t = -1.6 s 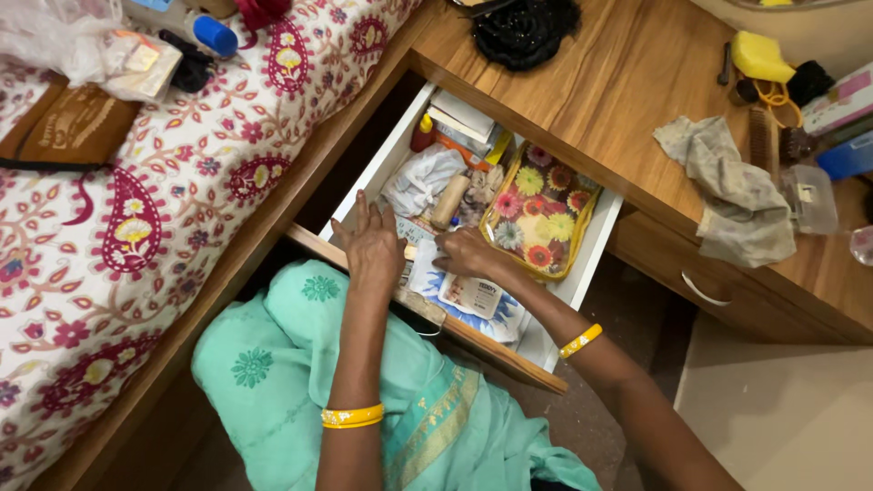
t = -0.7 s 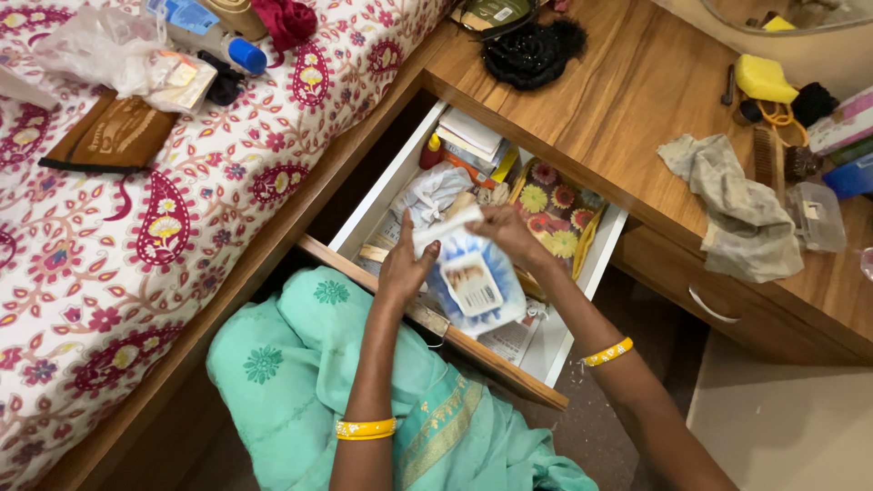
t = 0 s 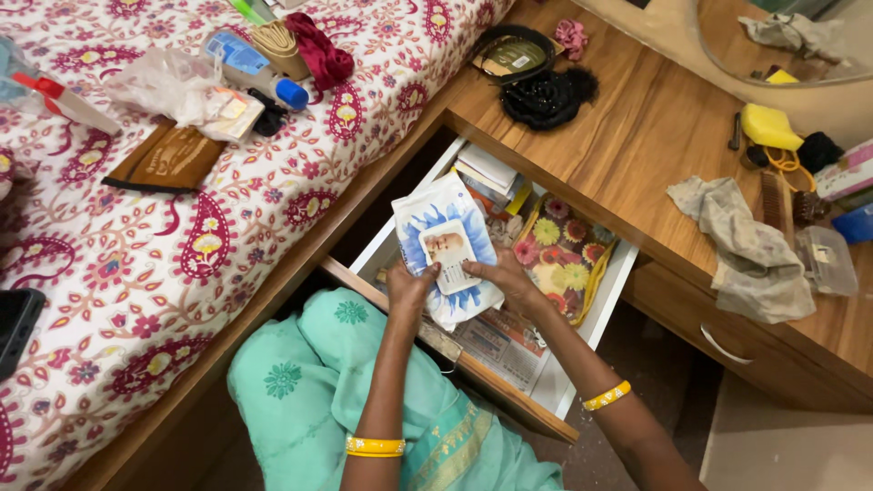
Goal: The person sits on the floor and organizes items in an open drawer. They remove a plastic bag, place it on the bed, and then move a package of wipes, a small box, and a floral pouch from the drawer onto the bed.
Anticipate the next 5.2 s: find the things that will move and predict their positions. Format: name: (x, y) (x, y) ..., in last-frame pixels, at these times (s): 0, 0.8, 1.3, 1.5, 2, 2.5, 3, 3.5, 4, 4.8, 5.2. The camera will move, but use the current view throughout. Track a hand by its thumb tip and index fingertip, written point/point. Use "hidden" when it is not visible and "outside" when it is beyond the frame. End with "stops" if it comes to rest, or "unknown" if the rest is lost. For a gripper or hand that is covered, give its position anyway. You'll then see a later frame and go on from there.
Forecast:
blue and white wipes pack: (446, 252) (434, 240) (407, 46) (375, 13) (359, 13) stops
white plastic bag: (448, 225) (448, 225) (448, 225) (448, 225) (448, 225) (452, 218) (447, 214) (431, 253) (410, 247) (423, 227) (398, 208)
left hand: (440, 265)/(434, 255) (435, 268)/(422, 254) (426, 263)/(407, 242) (420, 261)/(399, 238) (418, 261)/(409, 241) (419, 261)/(411, 242) (439, 268)/(407, 233) (438, 262)/(440, 253) (415, 258)/(412, 252) (435, 265)/(419, 250) (404, 255)/(400, 243)
right hand: (467, 268)/(461, 258) (459, 280)/(454, 266) (426, 99)/(424, 89) (403, 55)/(403, 49) (441, 195)/(441, 197) (435, 257)/(439, 245) (462, 226)/(459, 223) (443, 236)/(437, 233) (438, 272)/(432, 265) (450, 255)/(445, 251) (430, 235)/(426, 232)

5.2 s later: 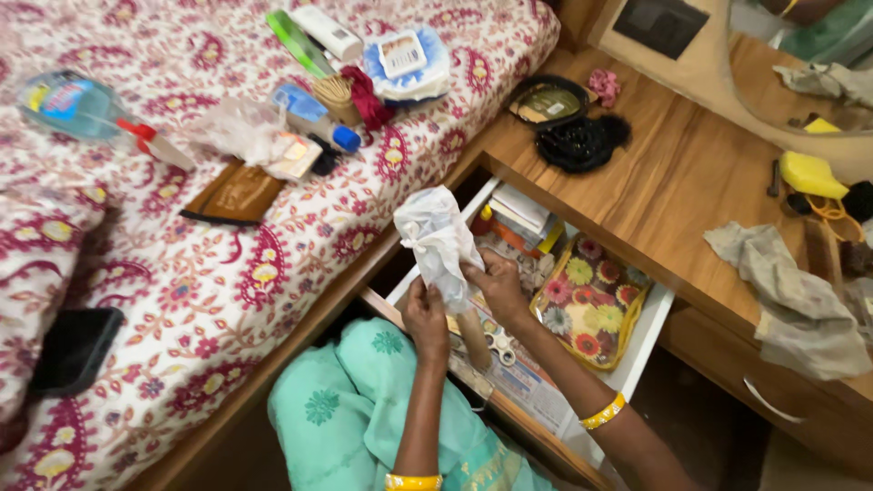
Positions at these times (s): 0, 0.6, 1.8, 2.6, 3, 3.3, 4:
white plastic bag: (436, 241) (269, 125) (277, 144) stops
brown cardboard roll: (473, 338) (473, 338) (469, 290) (432, 278) (435, 277) (453, 282) (430, 278)
slim yellow box: hidden hidden hidden hidden (458, 290) (456, 292) (438, 283)
left hand: (438, 285)/(435, 273) (443, 288)/(439, 276) (475, 308)/(448, 272) (447, 291)/(425, 270) (447, 289)/(433, 278) (460, 292)/(455, 281) (440, 286)/(429, 272)
right hand: (464, 266)/(460, 264) (311, 134)/(310, 123) (468, 291)/(466, 271) (448, 328)/(451, 322) (460, 305)/(462, 302) (466, 299)/(461, 297) (435, 338)/(440, 333)

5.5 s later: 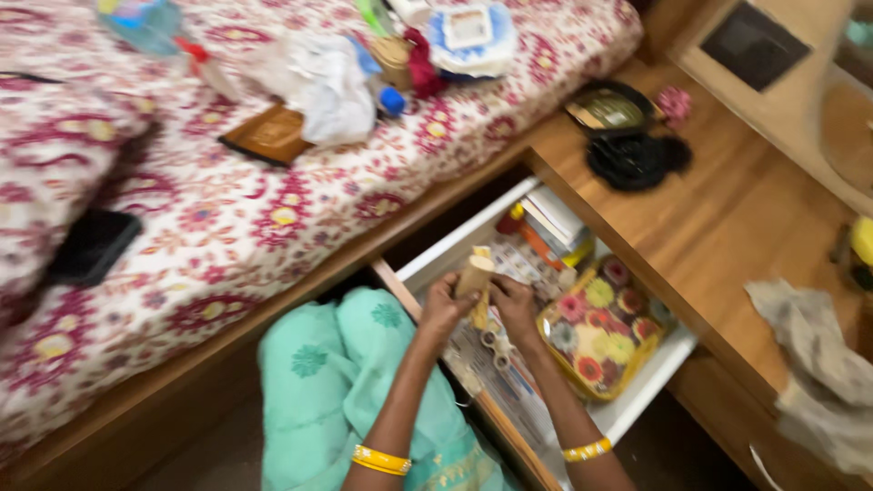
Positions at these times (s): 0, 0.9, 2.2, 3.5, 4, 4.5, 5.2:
white plastic bag: (330, 89) (330, 89) (330, 89) (82, 190) (92, 222) stops
brown cardboard roll: (472, 280) (205, 143) (142, 142) (142, 151) stops
slim yellow box: (482, 289) (236, 179) (214, 163) stops
left hand: (480, 295)/(477, 276) (215, 162)/(180, 135) (216, 193)/(170, 141) (120, 262)/(38, 233) (128, 318)/(35, 297) (439, 302)/(440, 277) (481, 314)/(478, 297)
right hand: (487, 286)/(483, 276) (441, 300)/(438, 287) (347, 178)/(347, 143) (44, 255)/(2, 205) (184, 234)/(168, 210) (487, 307)/(492, 302) (518, 334)/(516, 325)

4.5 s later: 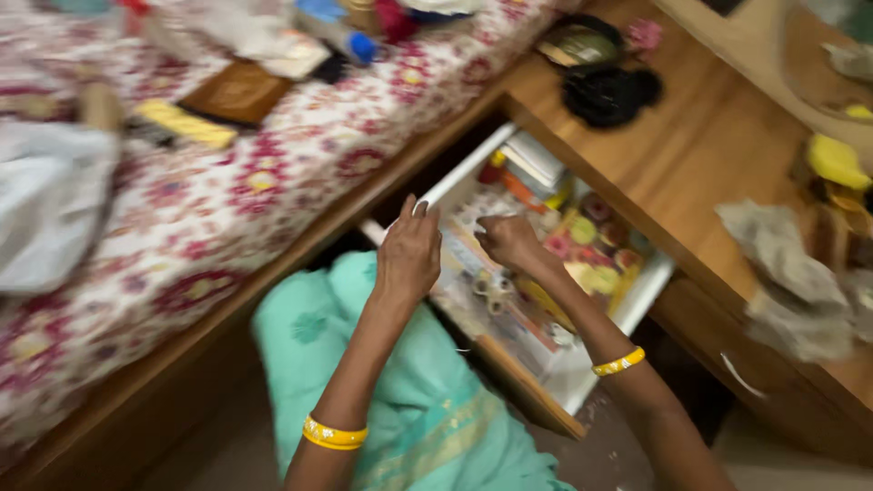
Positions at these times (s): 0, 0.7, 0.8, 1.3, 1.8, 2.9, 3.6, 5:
white fidget spinner: (494, 291) (494, 291) (494, 291) (474, 250) (451, 201) (189, 65) stops
sheer pink scrunchie with hair ties: (523, 220) (523, 220) (523, 220) (523, 220) (523, 220) (523, 220) (523, 220) (456, 214)
left hand: (434, 233)/(432, 208) (472, 241)/(468, 225) (472, 240)/(466, 222) (471, 240)/(464, 222) (433, 208)/(418, 183) (454, 227)/(431, 191) (471, 239)/(460, 204) (457, 212)/(454, 207)
right hand: (478, 233)/(483, 228) (510, 256)/(507, 248) (507, 256)/(505, 245) (483, 274)/(478, 261) (450, 191)/(453, 165) (434, 146)/(432, 131) (505, 261)/(510, 252) (517, 211)/(519, 209)

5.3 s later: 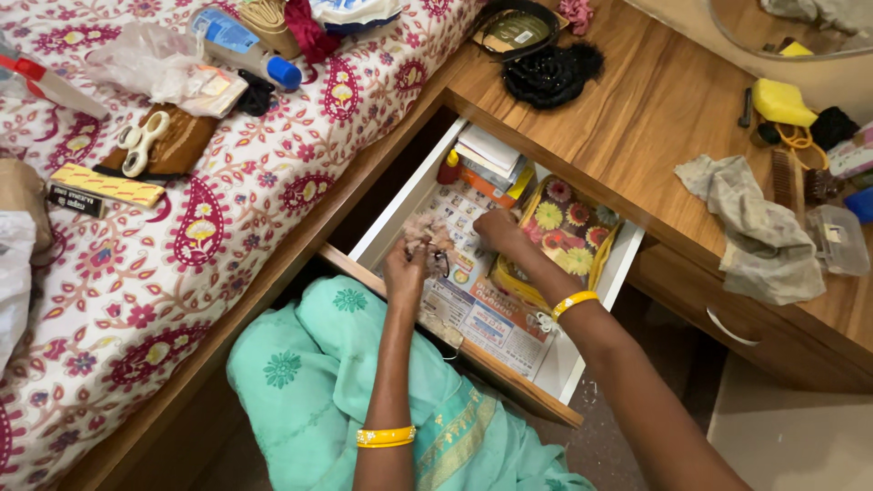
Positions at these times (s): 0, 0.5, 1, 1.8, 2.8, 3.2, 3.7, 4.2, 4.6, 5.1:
beige scrunchie: hidden (461, 248) (447, 258) (466, 269) (165, 69) (117, 129) (148, 121) stops
sheer pink scrunchie with hair ties: (427, 240) (430, 243) (429, 247) (433, 254) (403, 246) (405, 257) (412, 251) (420, 245) (418, 250) (421, 254)
left hand: (423, 245)/(422, 238) (427, 251)/(425, 237) (430, 261)/(426, 241) (422, 245)/(425, 245) (392, 250)/(380, 227) (391, 248)/(385, 230) (400, 242)/(401, 235) (404, 244)/(405, 230) stops
right hand: (488, 239)/(487, 235) (466, 243)/(460, 239) (450, 262)/(447, 265) (468, 246)/(465, 246) (189, 82)/(191, 72) (143, 157)/(135, 139) (180, 210)/(168, 181) (462, 248)/(449, 252) (443, 261)/(436, 255) (439, 263)/(433, 261)

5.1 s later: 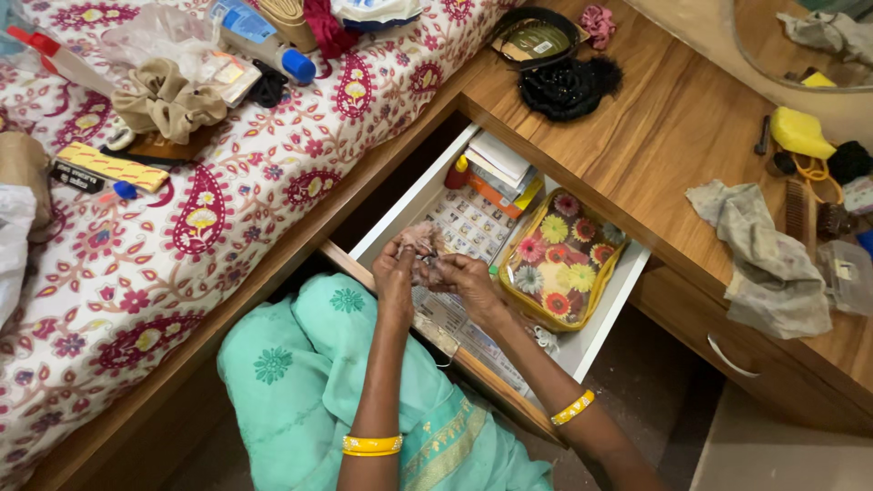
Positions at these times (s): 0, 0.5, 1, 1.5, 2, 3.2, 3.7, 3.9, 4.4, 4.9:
sheer pink scrunchie with hair ties: (424, 254) (430, 254) (443, 257) (445, 267) (444, 264) (420, 272) (434, 278) (442, 284) (426, 267) (425, 264)
thin grey stick: hidden hidden hidden hidden hidden hidden (458, 248) (450, 242) (421, 239) (419, 228)
small green clip: hidden hidden hidden hidden hidden (472, 258) (472, 258) (469, 256) (460, 251) (451, 246)
left hand: (412, 245)/(414, 234) (418, 245)/(418, 235) (438, 254)/(431, 238) (429, 246)/(436, 258) (428, 248)/(436, 256) (422, 256)/(428, 238) (441, 262)/(446, 244) (452, 266)/(458, 261) (431, 257)/(437, 255) (431, 255)/(436, 249)
right hand: (442, 265)/(436, 262) (469, 251)/(465, 246) (473, 244)/(469, 238) (472, 242)/(471, 240) (469, 249)/(461, 241) (472, 295)/(473, 295) (457, 222)/(457, 219) (455, 207)/(448, 203) (467, 282)/(468, 271) (453, 239)/(454, 237)

